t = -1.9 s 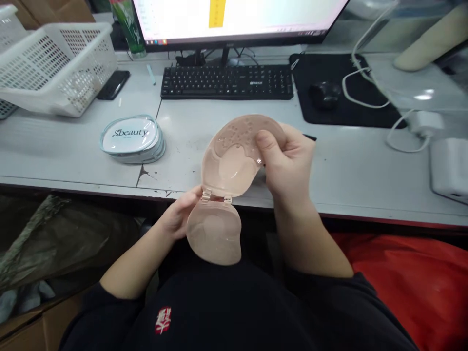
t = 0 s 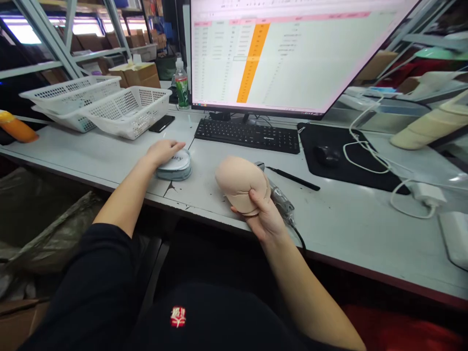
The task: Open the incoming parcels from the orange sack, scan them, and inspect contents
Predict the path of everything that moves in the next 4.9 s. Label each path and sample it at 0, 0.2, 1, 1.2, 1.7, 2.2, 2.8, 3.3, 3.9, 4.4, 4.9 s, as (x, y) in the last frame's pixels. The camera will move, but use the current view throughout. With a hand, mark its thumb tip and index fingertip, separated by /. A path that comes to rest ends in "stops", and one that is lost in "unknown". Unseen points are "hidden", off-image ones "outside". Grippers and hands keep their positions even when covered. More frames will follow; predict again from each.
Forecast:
beige adhesive bra: (241, 184) (243, 180) (213, 178) (211, 179) (206, 173) (199, 170) (190, 164) (179, 158) (196, 163) hidden hidden
light blue zip pouch: (175, 165) (177, 164) (187, 177) (193, 176) (202, 171) (207, 175) (204, 176) (173, 163) (186, 172) (208, 177) (222, 173)
left hand: (185, 144)/(180, 143) (185, 153)/(173, 147) (201, 194)/(190, 181) (203, 194)/(189, 181) (206, 190)/(198, 176) (210, 179)/(206, 160) (200, 179)/(194, 156) (165, 176)/(180, 160) (182, 175)/(177, 160) (216, 207)/(206, 167) (219, 197)/(237, 186)
right hand: (247, 188)/(253, 173) (248, 185)/(253, 171) (220, 188)/(206, 167) (215, 189)/(219, 173) (216, 181)/(210, 175) (213, 198)/(213, 184) (217, 197)/(227, 196) (217, 194)/(210, 183) (219, 201)/(221, 214) (217, 199)/(222, 213) (226, 197)/(226, 205)

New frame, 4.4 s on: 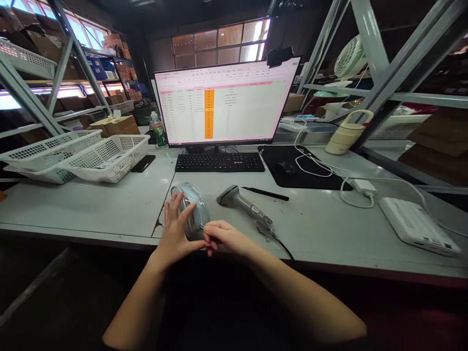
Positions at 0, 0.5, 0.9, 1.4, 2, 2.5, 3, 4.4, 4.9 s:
light blue zip pouch: (190, 209) (202, 202) (199, 205) (189, 205) (127, 194) (123, 192) stops
left hand: (205, 236)/(188, 199) (205, 225)/(218, 211) (192, 216)/(203, 202) (177, 215)/(180, 203) (124, 208)/(140, 202) (178, 198)/(186, 196) (187, 197)/(195, 197) (193, 197)/(199, 197) (205, 178)/(207, 172)
right hand: (202, 228)/(210, 241) (211, 223)/(214, 231) (208, 199)/(213, 204) (194, 184)/(203, 189) (280, 169)/(286, 164) (278, 167)/(280, 163) stops

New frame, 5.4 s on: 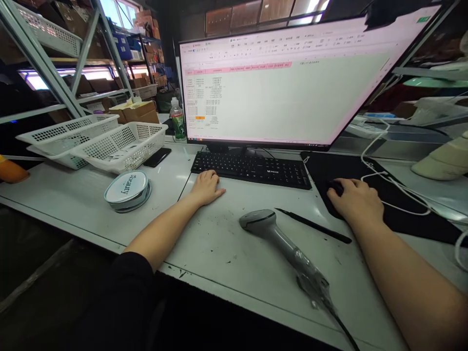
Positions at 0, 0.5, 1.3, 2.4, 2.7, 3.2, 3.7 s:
left hand: (223, 190)/(219, 184) (216, 178)/(207, 167) (219, 180)/(211, 164) (217, 177)/(210, 160) (216, 176)/(207, 158) (226, 181)/(218, 167) (200, 178)/(197, 165)

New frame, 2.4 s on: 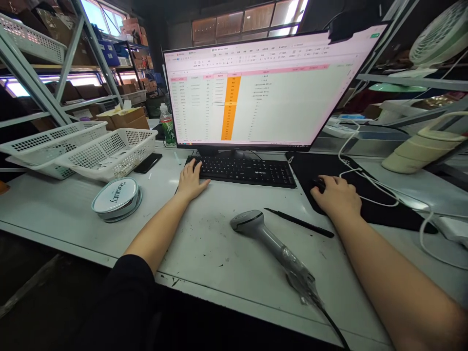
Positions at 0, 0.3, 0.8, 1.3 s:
left hand: (207, 180)/(200, 163) (207, 179)/(197, 162) (216, 184)/(208, 170) (191, 182)/(188, 169)

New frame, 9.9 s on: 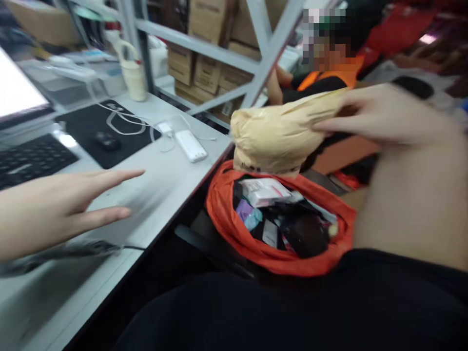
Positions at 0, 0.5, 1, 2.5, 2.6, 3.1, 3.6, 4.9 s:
yellow plastic mailer parcel: (282, 135) hidden hidden outside outside hidden hidden hidden
grey barcode scanner: (51, 255) (51, 255) (51, 255) (51, 255) (51, 255) (52, 250) hidden outside
right hand: (298, 142)/(299, 140) outside (73, 181)/(63, 171) (32, 175)/(23, 164) (45, 181)/(36, 172) (38, 237)/(48, 225) unknown

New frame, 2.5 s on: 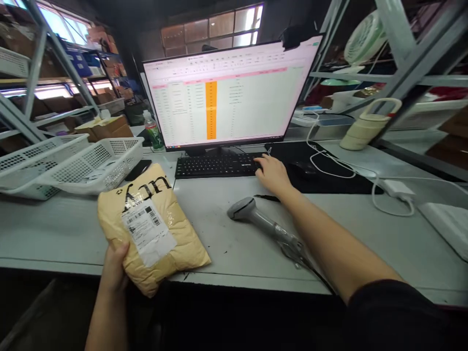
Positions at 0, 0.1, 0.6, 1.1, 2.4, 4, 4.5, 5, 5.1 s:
yellow plastic mailer parcel: (150, 227) (151, 230) (151, 227) (148, 225) (143, 227) (137, 236) (140, 240) (131, 259) (136, 251)
grey barcode scanner: (263, 223) (263, 223) (258, 222) (207, 236) (236, 231) stops
thin black utility knife: (269, 198) (269, 198) (269, 198) (269, 198) (269, 198) (199, 219) (183, 196) (165, 208) (168, 208)
left hand: (131, 237)/(129, 224) (131, 236)/(131, 223) (131, 238)/(129, 219) (134, 239)/(121, 224) (132, 243)/(119, 225) (162, 240)/(173, 225) (159, 251)/(177, 242) (144, 310)/(109, 259) (147, 321)/(133, 263)
right hand: (257, 172)/(251, 164) (260, 179)/(254, 171) (253, 208)/(250, 204) (201, 237)/(195, 220) (256, 183)/(250, 180) (185, 191)/(183, 190) (182, 193)/(178, 191) (170, 209)/(172, 208) (172, 209)/(174, 207)

